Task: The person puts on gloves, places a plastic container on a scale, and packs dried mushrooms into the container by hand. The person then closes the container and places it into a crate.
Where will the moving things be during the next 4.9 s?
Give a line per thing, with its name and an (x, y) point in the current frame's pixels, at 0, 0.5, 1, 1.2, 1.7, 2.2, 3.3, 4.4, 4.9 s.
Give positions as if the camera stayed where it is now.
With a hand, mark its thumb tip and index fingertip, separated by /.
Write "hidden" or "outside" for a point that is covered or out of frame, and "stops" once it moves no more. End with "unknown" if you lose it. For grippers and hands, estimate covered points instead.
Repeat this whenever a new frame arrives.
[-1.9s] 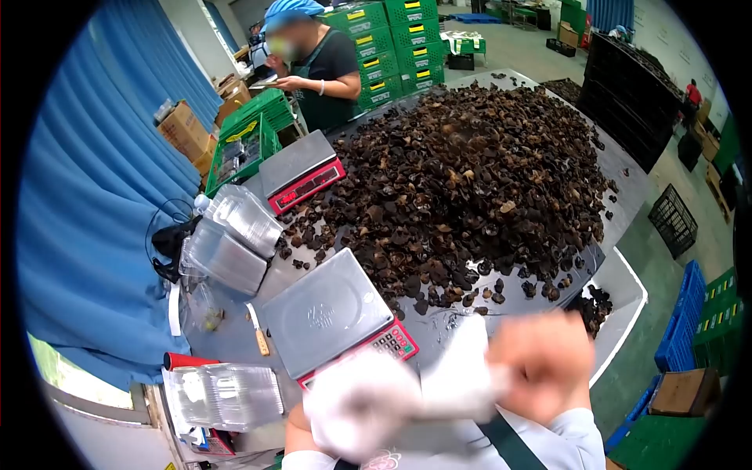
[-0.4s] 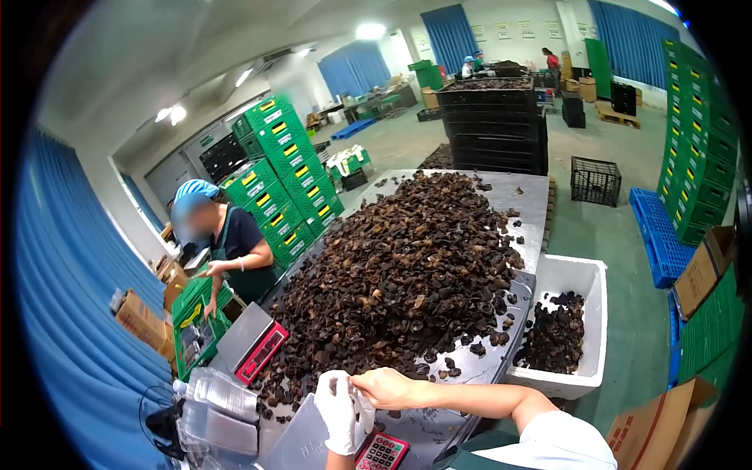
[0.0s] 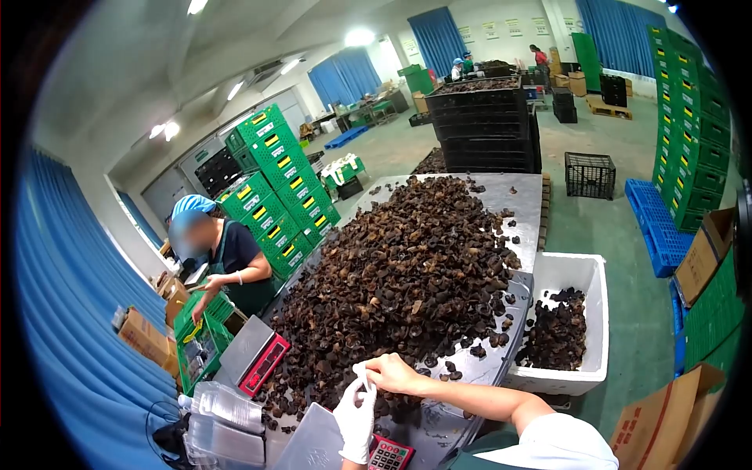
left hand: (372, 389)/(363, 382) (381, 397)/(376, 394) (379, 403)/(381, 411) (373, 408)/(373, 414) (384, 398)/(381, 401) (399, 403)/(398, 407) (351, 384)/(352, 361) (392, 469)/(392, 466) outside
right hand: (365, 372)/(363, 373) (367, 372)/(359, 379) (353, 383)/(342, 376) (350, 391)/(345, 382) (334, 352)/(313, 361) (332, 365)/(304, 353) (391, 346)/(337, 337) (416, 410)/(408, 390) (423, 407)/(413, 392)

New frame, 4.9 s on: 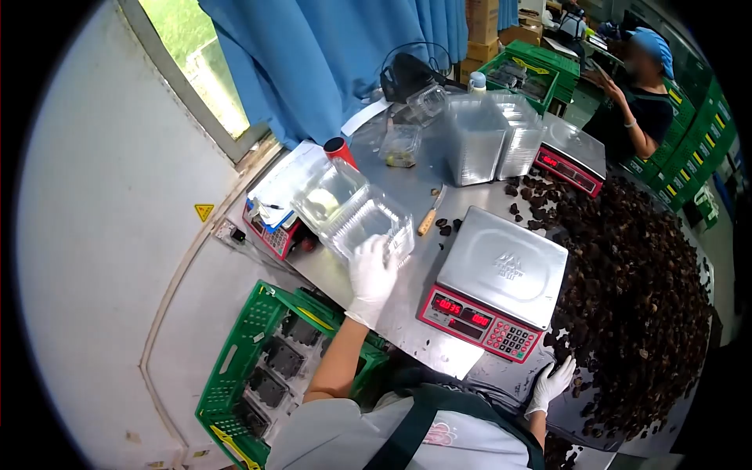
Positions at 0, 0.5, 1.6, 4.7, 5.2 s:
clear plastic clamshell container: (353, 215) (352, 212) (504, 263) stops
left hand: (395, 250)/(387, 242) (384, 251)/(377, 254) (482, 297)/(478, 296) (492, 293)/(477, 295) (492, 294)/(477, 295)

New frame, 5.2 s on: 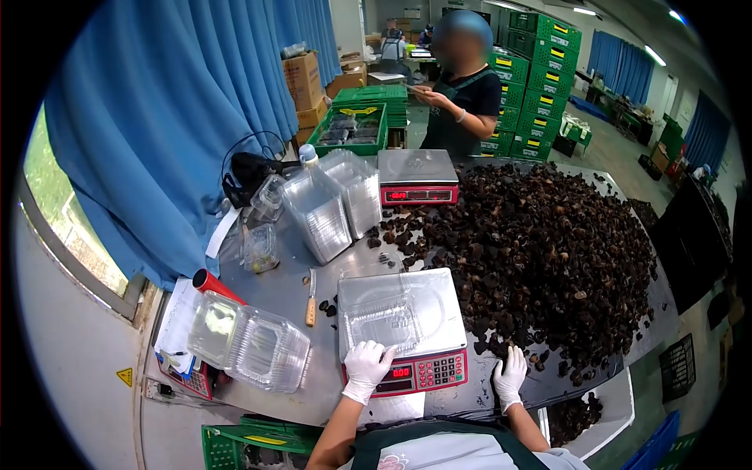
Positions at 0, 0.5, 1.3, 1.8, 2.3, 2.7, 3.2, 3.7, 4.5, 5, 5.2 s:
left hand: (394, 348)/(381, 356) (394, 348)/(381, 356) (393, 348)/(380, 357) (394, 348)/(380, 357) (394, 348)/(380, 357) (395, 349)/(381, 356) (393, 351)/(389, 342) (484, 371)/(486, 357) (517, 379)/(518, 360) (505, 323)/(498, 300) (507, 339)/(500, 313)

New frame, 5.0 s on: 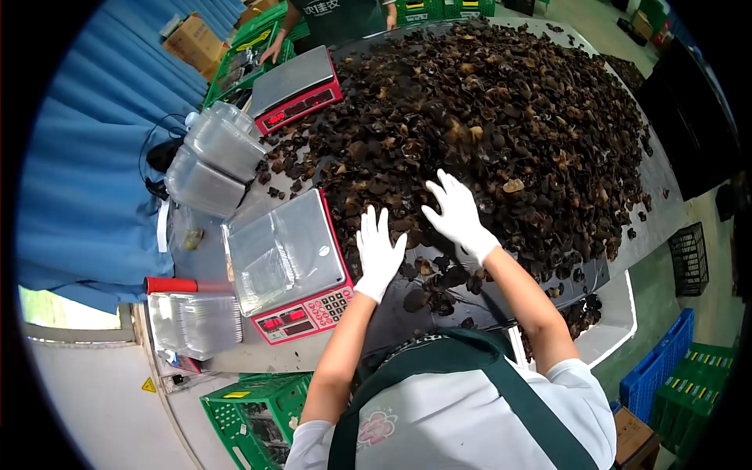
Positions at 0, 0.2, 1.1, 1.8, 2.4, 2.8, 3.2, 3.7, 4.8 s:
dark dried mushroom piece: hidden hidden hidden hidden (451, 246) (447, 240) (455, 278) (487, 288) hidden
left hand: (404, 239)/(385, 211) (419, 255)/(401, 223) (430, 272)/(419, 239) (408, 270)/(402, 249) (408, 255)/(407, 247) (384, 261)/(383, 250) (420, 271)/(421, 258) (412, 279)/(409, 263) (421, 321)/(407, 274)
right hand: (427, 211)/(431, 186) (417, 243)/(423, 218) (456, 261)/(462, 238) (447, 265)/(445, 253) (447, 243)/(448, 236) (439, 243)/(440, 246) (462, 267)/(455, 270) (496, 292)/(487, 297) (446, 318)/(445, 284)

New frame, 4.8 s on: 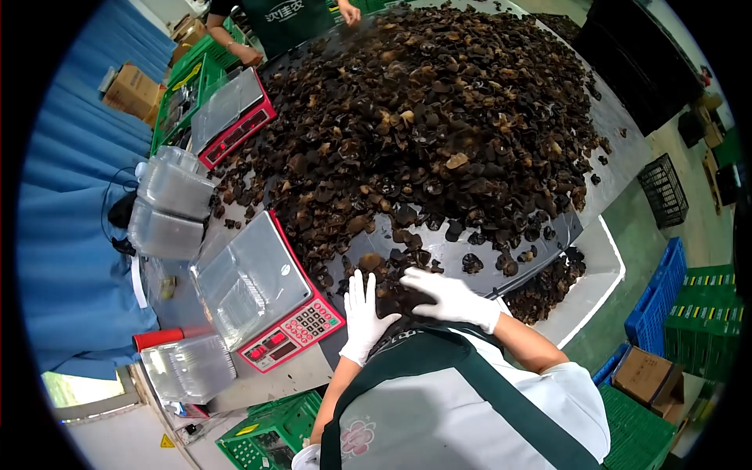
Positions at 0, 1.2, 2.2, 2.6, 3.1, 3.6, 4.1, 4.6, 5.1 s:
left hand: (397, 317)/(371, 274) (395, 310)/(361, 265) (393, 309)/(360, 262) (398, 318)/(369, 267) unknown
right hand: (419, 308)/(410, 275) (388, 257)/(381, 233) (526, 286)/(525, 263) (433, 279)/(436, 235) (440, 272)/(439, 239) (566, 270)/(563, 248) (474, 301)/(470, 294) (457, 315)/(457, 262) (418, 302)/(419, 240)

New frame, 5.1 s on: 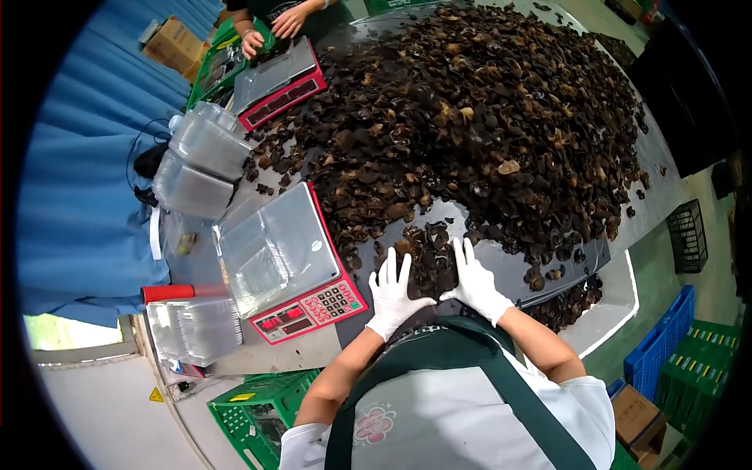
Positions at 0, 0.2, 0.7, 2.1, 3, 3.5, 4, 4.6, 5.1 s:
handful of dark dried mushrooms: (429, 261) (416, 251) (416, 260) (247, 269) (248, 272) (261, 264) (244, 278) stops
dark dried mushroom piece: hidden hidden hidden hidden hidden hidden hidden (363, 256) (380, 242)
left hand: (431, 302)/(407, 253) (419, 284)/(393, 234) (415, 275)/(407, 250) (259, 290)/(239, 256) (219, 296)/(205, 283) (273, 270)/(257, 246) (235, 279)/(225, 271) (228, 287)/(215, 279) (238, 285)/(223, 273)
right hand: (444, 301)/(457, 239) (435, 285)/(432, 223) (423, 280)/(412, 240) (252, 287)/(234, 255) (456, 247)/(460, 234) (449, 256)/(445, 244) (379, 306)/(374, 286) (363, 265)/(365, 248) (370, 249)/(368, 237)

